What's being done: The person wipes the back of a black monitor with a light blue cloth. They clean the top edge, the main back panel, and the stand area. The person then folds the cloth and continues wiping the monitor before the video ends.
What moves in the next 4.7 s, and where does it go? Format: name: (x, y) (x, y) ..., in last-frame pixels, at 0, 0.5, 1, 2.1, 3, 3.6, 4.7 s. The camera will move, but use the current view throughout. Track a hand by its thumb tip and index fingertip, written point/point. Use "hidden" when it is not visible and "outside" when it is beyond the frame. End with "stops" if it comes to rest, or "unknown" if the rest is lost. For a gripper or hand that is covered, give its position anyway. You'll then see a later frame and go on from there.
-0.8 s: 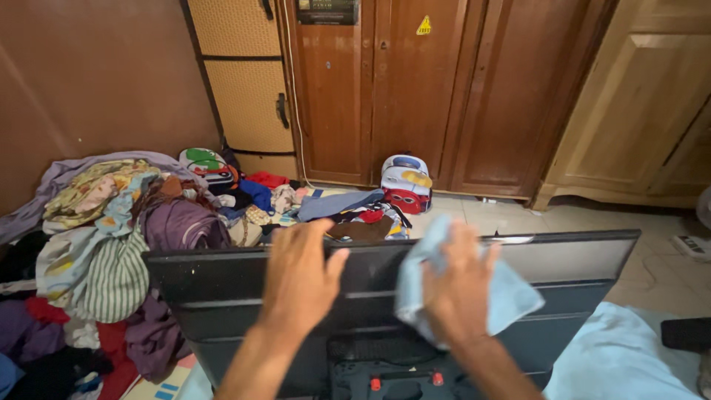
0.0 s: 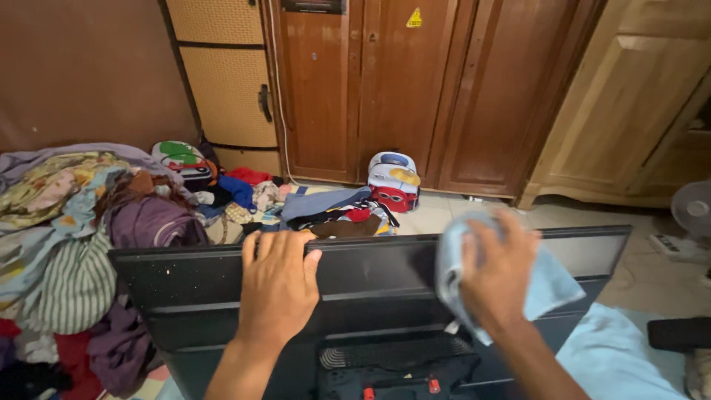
light blue cloth: (505, 278) (424, 271) (552, 265) (336, 284) (392, 298) (389, 334) (384, 357)
black monitor: (372, 314) (374, 319) (382, 310) (389, 323) (363, 348) (347, 370) (473, 369)
left hand: (318, 253)/(310, 236) (320, 253)/(312, 239) (314, 251)/(307, 239) (207, 272)/(174, 257) (300, 304)/(277, 258) (282, 357)/(270, 299) (368, 339)/(379, 324)
right hand: (467, 239)/(473, 222) (363, 257)/(370, 228) (497, 231)/(499, 223) (253, 253)/(272, 250) (323, 308)/(349, 239) (340, 343)/(343, 286) (400, 355)/(467, 332)

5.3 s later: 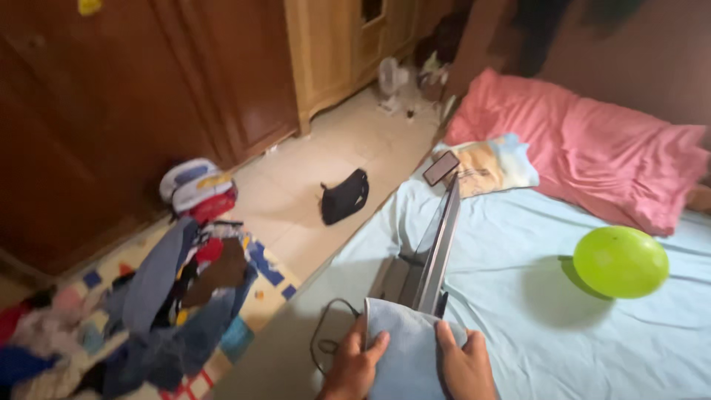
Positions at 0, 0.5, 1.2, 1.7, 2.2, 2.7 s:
light blue cloth: (408, 350) (406, 362) (403, 361) (405, 344) (405, 338) (426, 351)
black monitor: (422, 294) (429, 302) (424, 321) (415, 309) (384, 364) (413, 347)
left hand: (385, 333)/(376, 313) (395, 343)/(393, 326) (408, 327)/(411, 319) (413, 307)/(421, 298) (424, 316)/(438, 311) (440, 320)/(461, 322)
right hand: (442, 330)/(456, 335) (424, 382)/(469, 376) (400, 392)/(440, 397) (403, 380)/(439, 398) (402, 375)/(427, 385) (423, 395)/outside

